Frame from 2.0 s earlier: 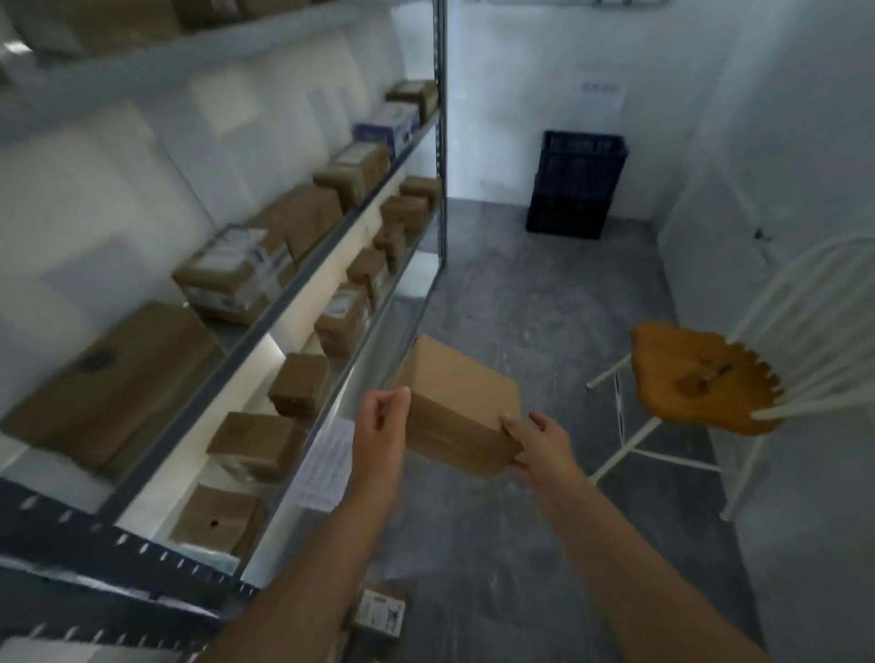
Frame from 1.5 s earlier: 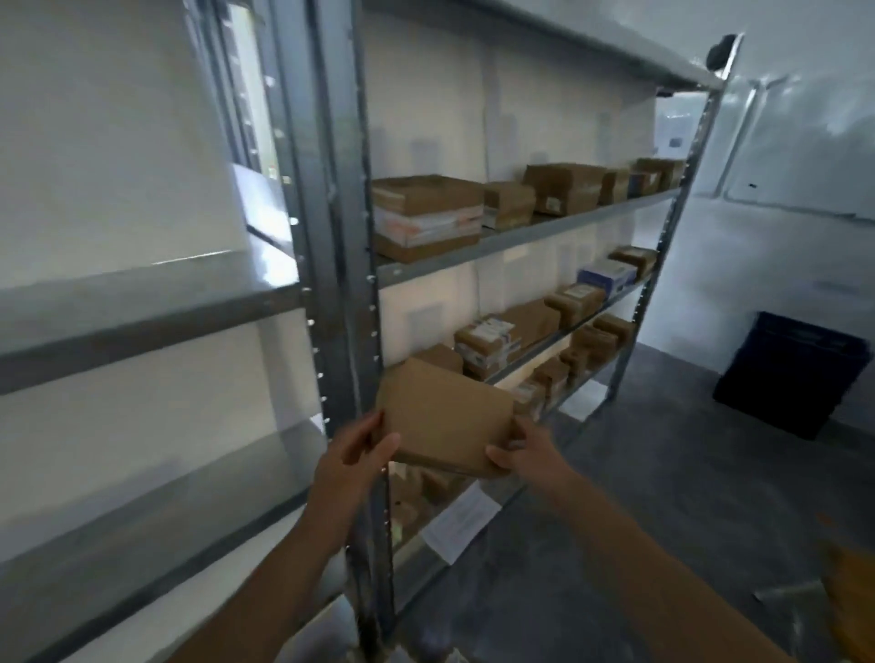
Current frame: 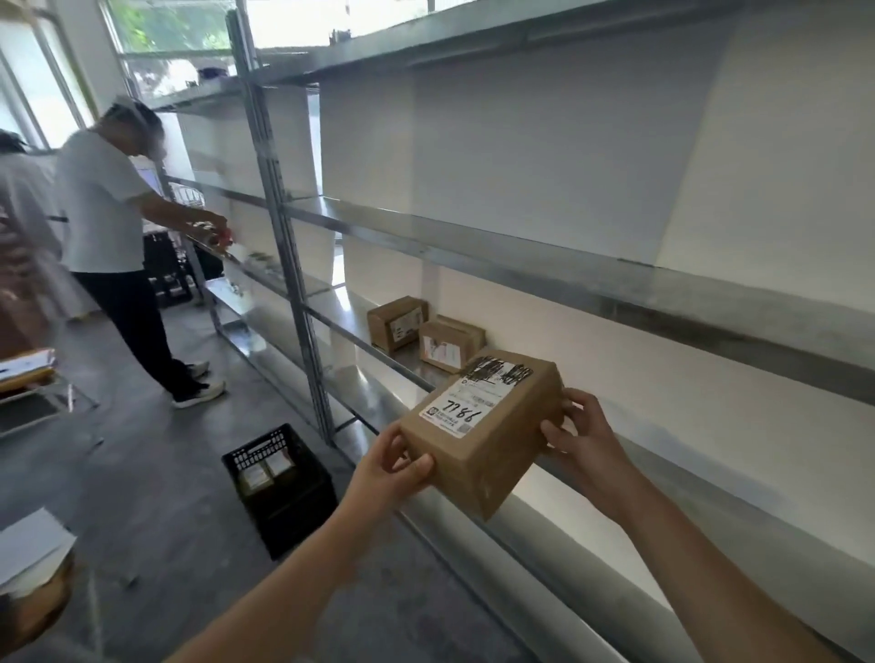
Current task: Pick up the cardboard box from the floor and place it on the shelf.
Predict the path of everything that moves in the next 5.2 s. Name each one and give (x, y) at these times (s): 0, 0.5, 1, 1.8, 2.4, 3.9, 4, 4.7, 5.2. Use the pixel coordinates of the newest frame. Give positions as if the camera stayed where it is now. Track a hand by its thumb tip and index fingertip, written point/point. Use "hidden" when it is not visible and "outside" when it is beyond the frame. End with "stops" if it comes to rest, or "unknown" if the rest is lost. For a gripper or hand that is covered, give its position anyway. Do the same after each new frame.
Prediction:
cardboard box with scribbled 7786 label: (484, 427) (383, 395) (182, 380) (142, 346) (175, 326) (198, 342) (202, 346) (257, 423) (277, 474)
left hand: (436, 463)/(424, 425) (335, 400)/(346, 392) (150, 396)/(168, 387) (78, 335)/(82, 351) (126, 328)/(128, 342) (172, 361)/(181, 360) (178, 366)/(185, 362) (242, 436)/(241, 435) (271, 482)/(256, 485)
right hand: (542, 426)/(552, 396) (436, 378)/(441, 373) (231, 351)/(216, 366) (226, 328)/(203, 339) (222, 319)/(201, 334) (230, 326)/(223, 340) (232, 329)/(226, 343) (271, 417)/(272, 416) (292, 471)/(294, 463)

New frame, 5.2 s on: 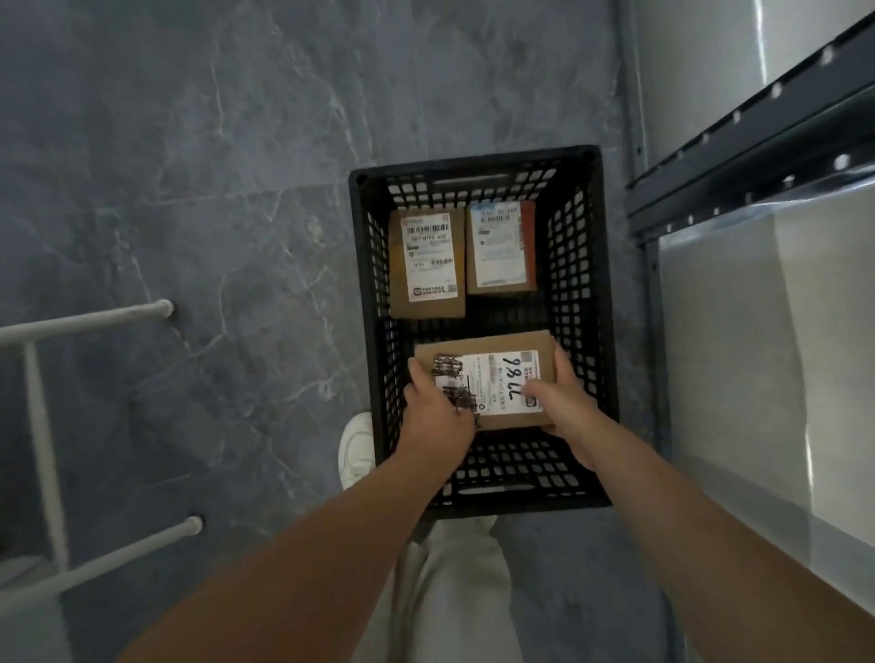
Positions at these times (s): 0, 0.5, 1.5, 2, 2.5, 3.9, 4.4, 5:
cardboard box with scribbled 7786 label: (487, 381) (450, 350) (457, 357) (457, 357) hidden hidden hidden hidden
left hand: (462, 408)/(419, 360) (458, 392)/(412, 347) (463, 329)/(446, 272) unknown
right hand: (532, 390)/(544, 335) (463, 357)/(498, 312) (478, 333)/(511, 261) unknown

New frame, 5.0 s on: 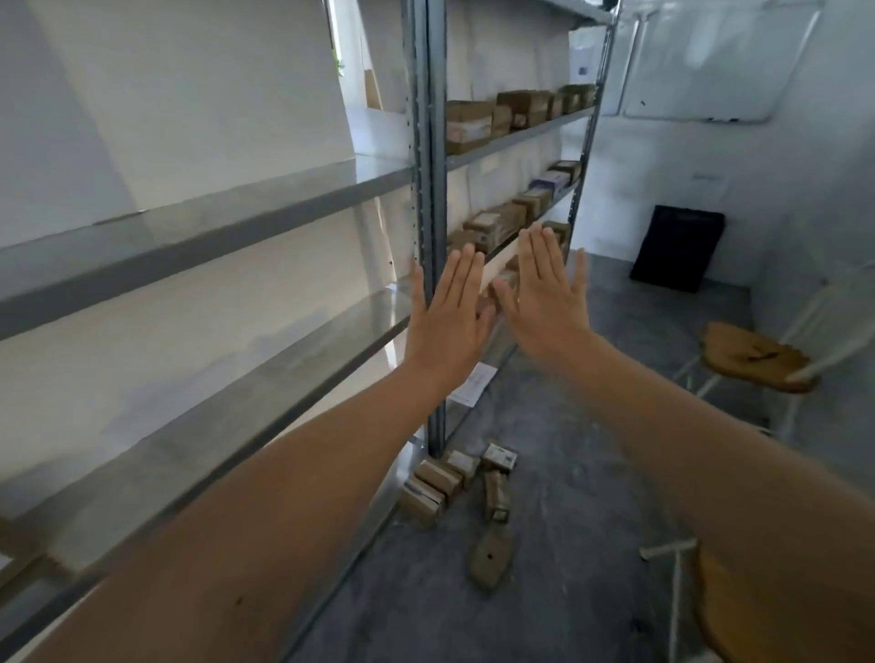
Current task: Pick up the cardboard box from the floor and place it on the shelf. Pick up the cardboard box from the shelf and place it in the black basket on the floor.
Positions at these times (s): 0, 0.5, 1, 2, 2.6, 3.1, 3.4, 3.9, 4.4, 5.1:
small taped cardboard box with blue-marked white label: (496, 495) (496, 495) (496, 495) (496, 495) (496, 495) (496, 495) (496, 495) (498, 460) (487, 318) (464, 263)
left hand: (489, 301)/(473, 255) (490, 327)/(480, 291) (551, 307)/(537, 279) (513, 298)/(498, 281) (482, 361)/(470, 354) (494, 447)/(486, 448) (491, 474)/(484, 477) (490, 455)/(490, 453) (483, 307)/(484, 302) (474, 244)/(453, 249)
right hand: (502, 277)/(531, 231) (515, 322)/(537, 291) (570, 299)/(583, 273) (536, 293)/(545, 277) (510, 359)/(516, 351) (527, 453)/(529, 449) (508, 478)/(511, 478) (503, 453)/(499, 448) (500, 311)/(493, 308) (477, 236)/(463, 244)

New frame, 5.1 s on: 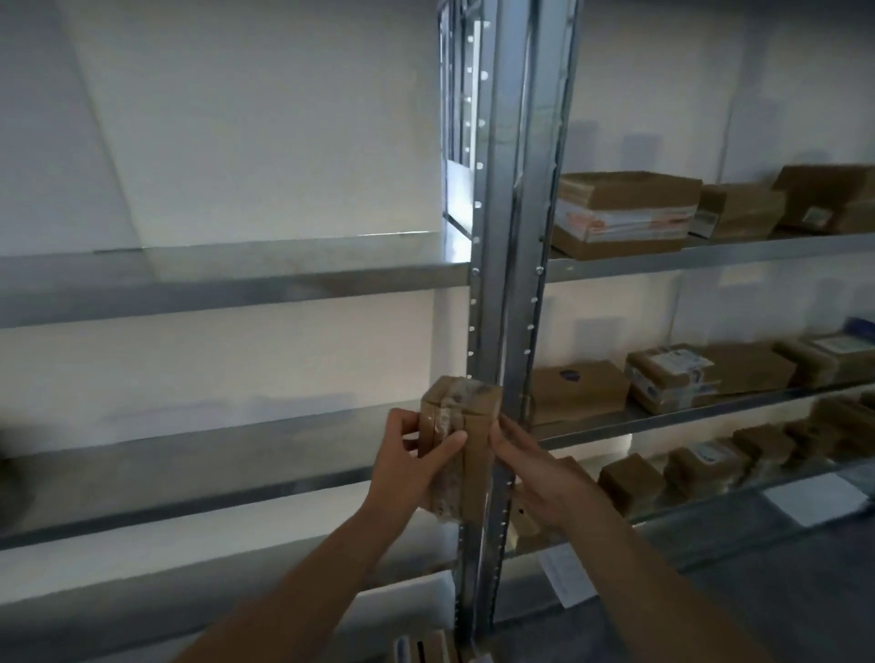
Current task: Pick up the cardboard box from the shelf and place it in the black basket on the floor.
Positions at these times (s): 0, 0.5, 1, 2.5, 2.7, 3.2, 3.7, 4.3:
small taped cardboard box with blue-marked white label: (458, 448) (137, 515) outside outside outside hidden outside outside
left hand: (462, 434)/(432, 421) (67, 501)/(48, 455) outside unknown
right hand: (483, 420)/(480, 414) (201, 481)/(190, 457) outside outside outside outside outside outside

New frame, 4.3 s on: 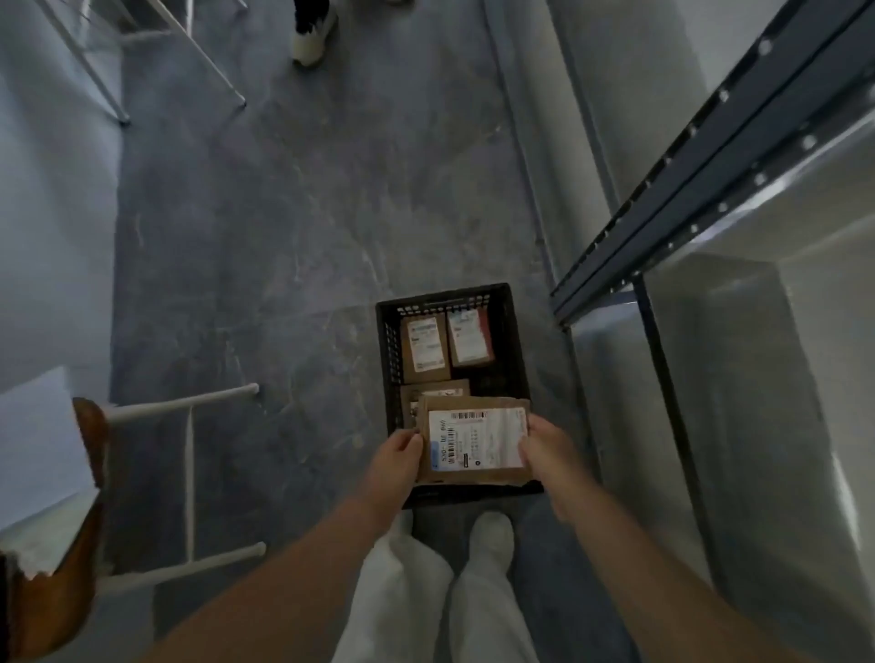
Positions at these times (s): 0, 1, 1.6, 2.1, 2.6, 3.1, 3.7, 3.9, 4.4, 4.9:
small taped cardboard box with blue-marked white label: (473, 440) (443, 448) (441, 450) (432, 446) hidden hidden hidden hidden hidden hidden
left hand: (419, 440)/(431, 442) (427, 457)/(421, 434) (432, 466)/(413, 443) (424, 438)/(415, 415) (318, 81)/(321, 67) unknown
right hand: (525, 433)/(499, 420) (459, 451)/(456, 437) (459, 461)/(466, 446) (434, 429)/(448, 409) (355, 79)/outside unknown

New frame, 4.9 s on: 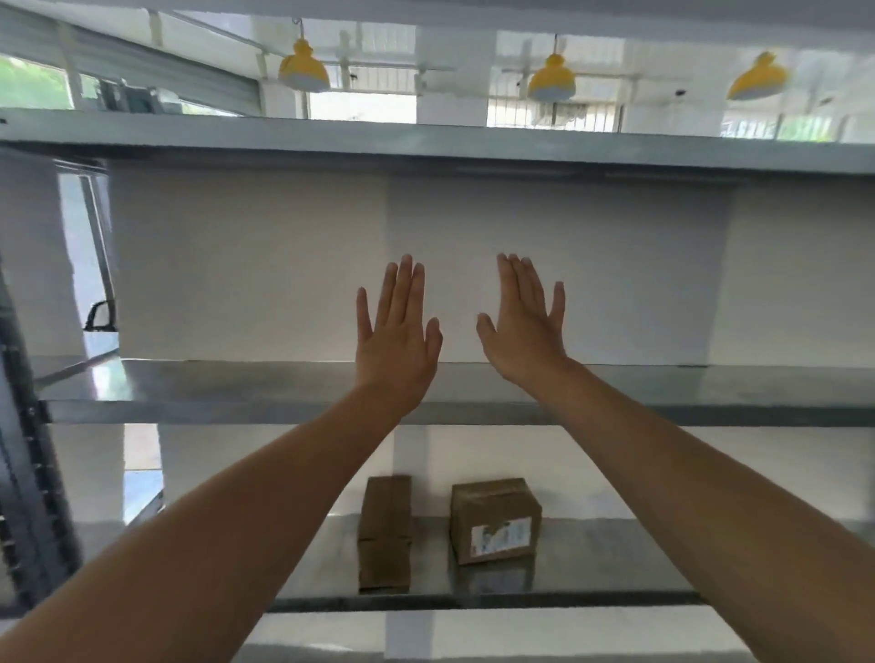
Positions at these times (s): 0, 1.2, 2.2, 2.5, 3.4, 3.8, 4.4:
left hand: (434, 315)/(413, 265) outside outside outside outside outside outside
right hand: (480, 306)/(504, 252) outside outside outside outside outside outside

